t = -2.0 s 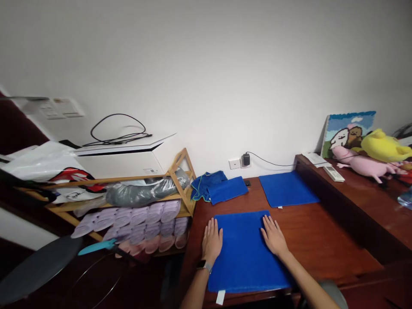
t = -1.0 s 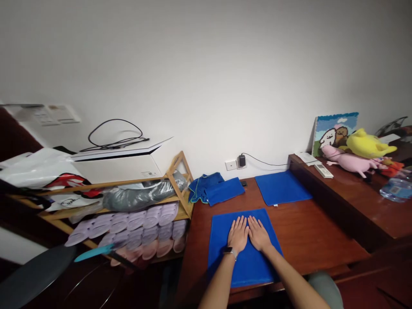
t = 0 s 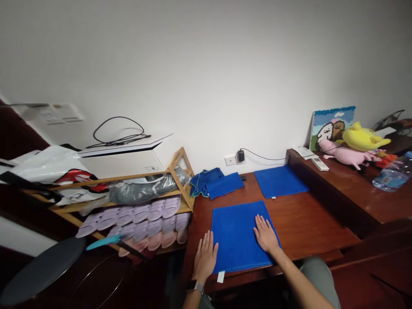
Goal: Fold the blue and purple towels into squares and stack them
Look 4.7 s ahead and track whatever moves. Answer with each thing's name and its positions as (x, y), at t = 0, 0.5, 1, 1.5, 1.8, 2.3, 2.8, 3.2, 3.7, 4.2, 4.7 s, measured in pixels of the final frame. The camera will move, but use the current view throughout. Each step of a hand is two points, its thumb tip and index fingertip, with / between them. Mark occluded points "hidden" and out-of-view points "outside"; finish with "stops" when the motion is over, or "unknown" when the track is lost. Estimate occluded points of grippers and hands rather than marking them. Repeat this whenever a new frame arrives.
blue towel with white tag: (243, 236) (243, 236) (243, 236) (243, 236) (243, 236) (243, 236) (243, 237) (248, 238) (290, 252) (280, 169) (278, 178)
left hand: (215, 244)/(213, 231) (245, 253)/(244, 236) (234, 246)/(234, 229) (219, 225)/(213, 218) (245, 216)/(246, 207) (215, 222)/(214, 213) (210, 283)/(221, 272) (206, 269)/(217, 259) (234, 222)/(236, 219) (257, 157)/(257, 159) (266, 189)/(269, 192)
right hand: (254, 228)/(255, 217) (256, 250)/(255, 234) (258, 236)/(258, 222) (253, 229)/(253, 219) (249, 215)/(247, 207) (261, 212)/(259, 204) (284, 266)/(273, 256) (293, 254)/(287, 250) (346, 219)/(338, 217) (309, 149)/(307, 150) unknown

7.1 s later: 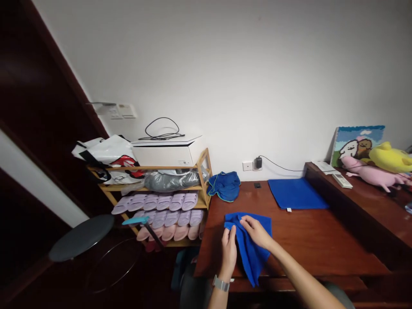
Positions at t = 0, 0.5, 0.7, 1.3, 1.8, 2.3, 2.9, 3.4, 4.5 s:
blue towel with white tag: (250, 242) (252, 270) (258, 252) (261, 243) stops
right hand: (241, 219)/(240, 225) (304, 205)/(302, 208) (330, 206)/(326, 210) (304, 218)/(301, 216) (295, 242)/(293, 231) (299, 244)/(298, 232) (263, 220)/(262, 212) unknown

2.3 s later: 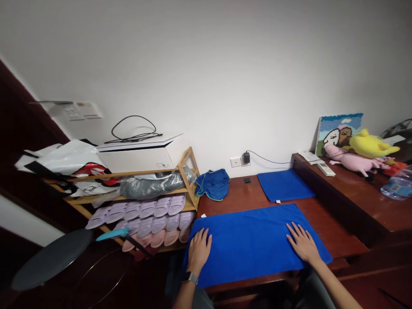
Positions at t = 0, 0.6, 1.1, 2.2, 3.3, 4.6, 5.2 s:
left hand: (210, 238)/(209, 230) (231, 220)/(232, 211) (220, 215)/(220, 208) (213, 220)/(212, 212) (232, 233)/(231, 223) (206, 225)/(207, 217) (210, 221)/(209, 212)
right hand: (289, 236)/(288, 225) (253, 217)/(252, 208) unknown

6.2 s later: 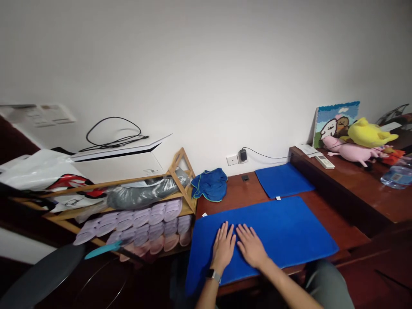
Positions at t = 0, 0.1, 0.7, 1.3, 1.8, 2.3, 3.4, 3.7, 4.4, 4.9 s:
left hand: (231, 237)/(232, 224) (233, 242)/(235, 229) (234, 242)/(234, 229) (208, 229)/(206, 219) stops
right hand: (241, 240)/(238, 226) (235, 249)/(233, 234) (318, 233)/(316, 221) (245, 224)/(244, 212) (281, 207)/(282, 199) (294, 204)/(296, 197) (297, 206)/(301, 198) (297, 205)/(300, 198) (231, 225)/(230, 214) (227, 223)/(229, 212)

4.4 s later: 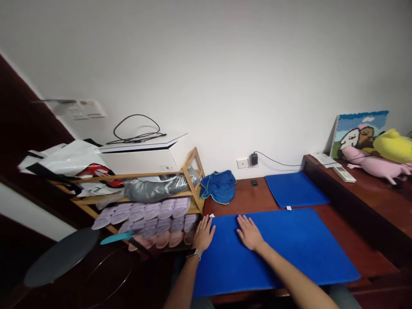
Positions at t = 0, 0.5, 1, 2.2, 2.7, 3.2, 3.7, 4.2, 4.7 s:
blue towel with white tag: (267, 249) (267, 249) (267, 249) (267, 249) (267, 249) (267, 249) (267, 249) (261, 239) (261, 245)
left hand: (214, 227)/(212, 217) (213, 229)/(211, 218) (212, 227)/(210, 216) (212, 262)/(212, 245) (211, 261)/(213, 244) (208, 262)/(209, 253) (265, 265)/(269, 262) (359, 281)/(370, 277) (343, 283)/(343, 273)
right hand: (238, 230)/(237, 218) (234, 227)/(236, 216) (309, 217)/(313, 210) (307, 252)/(310, 239) (331, 252)/(334, 240) (331, 254)/(332, 241) (329, 222)/(324, 222) (308, 204)/(309, 207) (305, 201)/(307, 202)

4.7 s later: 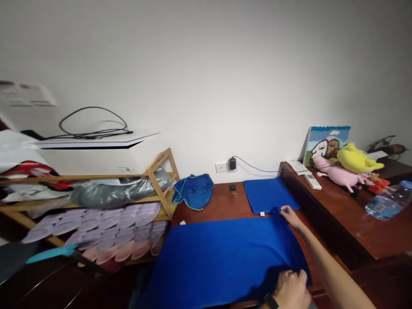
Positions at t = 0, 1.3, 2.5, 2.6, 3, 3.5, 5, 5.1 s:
blue towel with white tag: (225, 259) (187, 281) (207, 281) (207, 284) (206, 275) (213, 270) (219, 253) (219, 253)
left hand: (304, 294)/(305, 282) outside (155, 250)/(159, 244) (155, 249)/(160, 242) (151, 251)/(157, 242) (156, 250)/(160, 237) (190, 229)/(192, 228) (189, 236)/(192, 233)
right hand: (277, 209)/(278, 210) (163, 243)/(167, 239) (252, 228)/(251, 222) (255, 231)/(251, 222) (257, 230)/(253, 225) (262, 228)/(257, 222) outside/(165, 304) (180, 303)/(177, 298)

